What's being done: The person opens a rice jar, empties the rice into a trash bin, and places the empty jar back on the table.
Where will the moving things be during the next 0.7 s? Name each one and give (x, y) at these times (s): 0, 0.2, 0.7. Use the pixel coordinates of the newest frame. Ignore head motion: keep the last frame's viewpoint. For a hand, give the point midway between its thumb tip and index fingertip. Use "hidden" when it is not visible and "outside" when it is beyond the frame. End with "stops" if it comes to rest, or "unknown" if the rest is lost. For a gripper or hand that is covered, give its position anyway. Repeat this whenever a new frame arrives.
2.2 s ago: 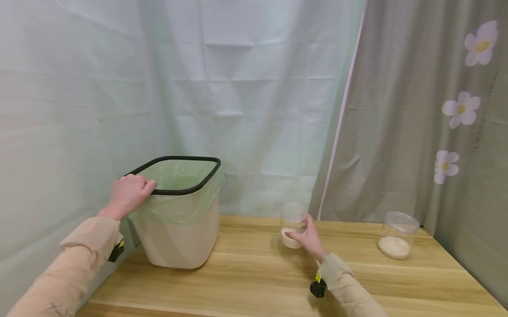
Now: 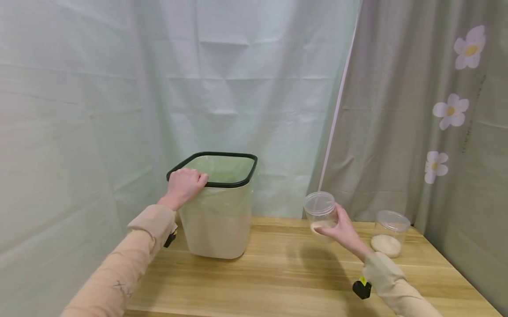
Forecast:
beige trash bin with black rim: (215, 205) (220, 204) (231, 202)
left hand: (188, 180) (193, 180) (208, 177)

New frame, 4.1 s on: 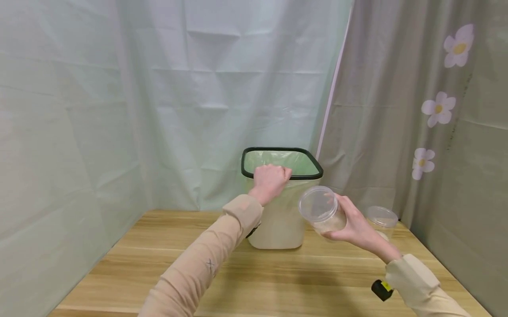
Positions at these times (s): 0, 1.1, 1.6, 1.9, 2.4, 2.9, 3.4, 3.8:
clear plastic rice jar: (324, 212) (317, 210) (312, 210) (308, 211) (303, 211) stops
clear round jar lid: (317, 203) (311, 201) (305, 200) (301, 202) (296, 200) (296, 201) (294, 199) (294, 197)
left hand: (273, 175) (272, 178) (278, 195) (281, 202) (282, 203) (282, 203) (282, 200) (281, 198)
right hand: (317, 215) (310, 213) (304, 213) (300, 214) (295, 214) (294, 216) (290, 213) (290, 210)

